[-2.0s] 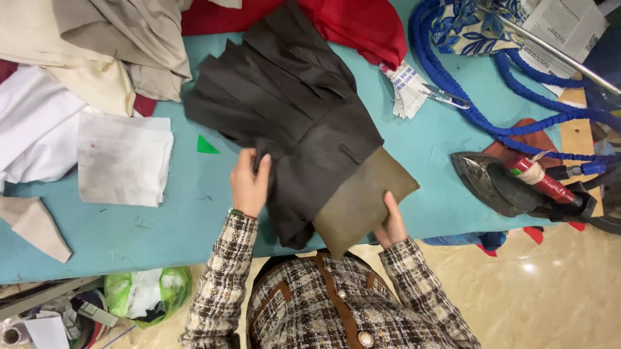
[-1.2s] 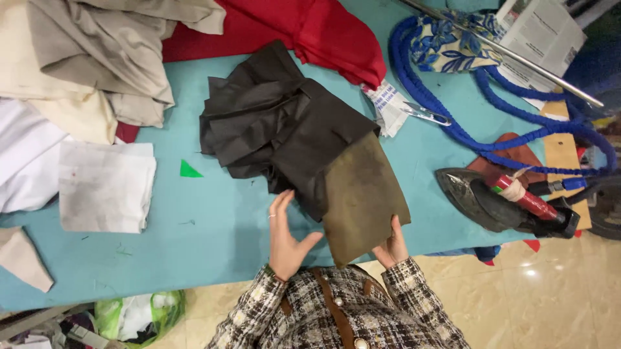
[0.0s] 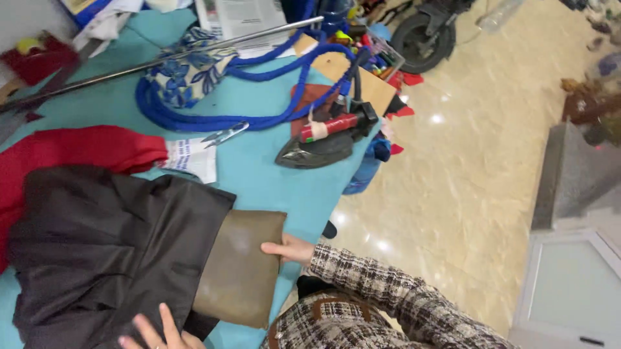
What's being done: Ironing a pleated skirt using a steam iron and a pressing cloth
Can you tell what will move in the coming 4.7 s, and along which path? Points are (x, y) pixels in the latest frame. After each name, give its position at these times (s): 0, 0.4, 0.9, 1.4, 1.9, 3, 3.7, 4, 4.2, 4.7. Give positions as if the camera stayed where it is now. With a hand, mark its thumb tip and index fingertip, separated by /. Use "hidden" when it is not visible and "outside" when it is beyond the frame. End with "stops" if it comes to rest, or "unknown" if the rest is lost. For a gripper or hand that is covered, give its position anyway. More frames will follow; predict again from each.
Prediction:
dark pleated skirt: (118, 252) (123, 261) (121, 256) (102, 270) (108, 262) (90, 271) (90, 292) stops
white pressing cloth: outside outside outside outside outside outside outside outside outside (174, 315)
metal thread snips: (226, 134) (226, 134) (226, 134) (226, 134) (218, 133) (185, 259) (217, 143) (204, 162) (207, 170) (207, 170)
right hand: (264, 247)/(256, 236) (281, 219)/(291, 222) (215, 208)/(216, 184) (226, 207)/(221, 194) (230, 147)/(213, 134) (187, 267)/(192, 249) (215, 150)/(215, 134) (202, 171)/(190, 153) (180, 223)/(164, 210) (201, 277)/(196, 275)

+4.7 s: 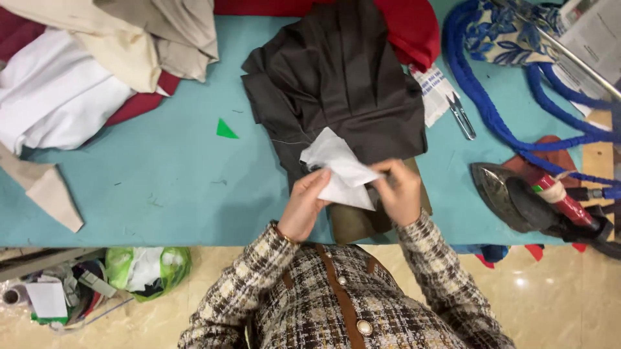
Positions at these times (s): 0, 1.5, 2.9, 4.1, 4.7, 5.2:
dark pleated skirt: (332, 92) (332, 92) (323, 90) (311, 87) (325, 89) (340, 89)
white pressing cloth: (340, 170) (391, 103) (391, 103) (391, 103) (391, 103) (418, 125)
left hand: (327, 173)/(338, 168) (303, 130)/(306, 138) (336, 148)/(334, 149) (340, 118)/(342, 118) (375, 209)/(378, 172) (356, 144)/(360, 122)
right hand: (375, 171)/(376, 167) (438, 133)/(455, 123) (359, 146)/(360, 142) (379, 122)/(378, 111) (430, 147)/(435, 135) (429, 143)/(431, 138)

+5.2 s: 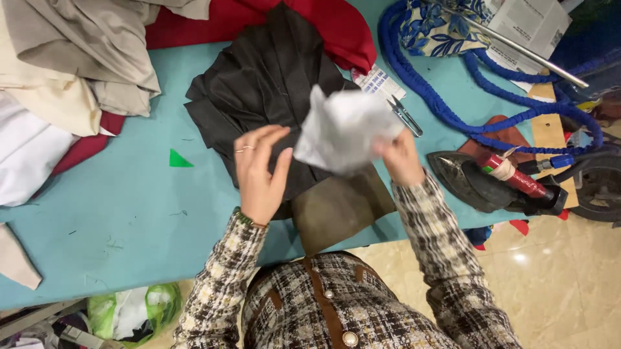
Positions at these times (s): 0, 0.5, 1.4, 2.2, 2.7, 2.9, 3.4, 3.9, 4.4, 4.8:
white pressing cloth: (344, 129) (326, 227) (355, 187) (336, 171) (340, 169) (340, 171) (328, 142) stops
steam iron with red handle: (495, 182) (495, 182) (495, 182) (495, 182) (488, 177) (479, 179) (330, 174) (329, 176) (325, 168) (323, 162)
left hand: (295, 155)/(293, 134) (320, 227)/(319, 224) (308, 193)/(313, 189) (315, 182)/(317, 156) (339, 207)/(324, 168) (340, 207)/(326, 172) (308, 221)/(304, 199) (272, 221)/(271, 208) (286, 216)/(290, 211) (288, 214)/(292, 212)
right hand: (368, 143)/(370, 138) (347, 213)/(348, 196) (406, 203)/(397, 186) (412, 218)/(420, 193) (481, 176)/(500, 156) (472, 180)/(493, 153) (320, 168)/(340, 155) (320, 166)/(343, 154) (307, 161)/(330, 143) (299, 157)/(328, 149)

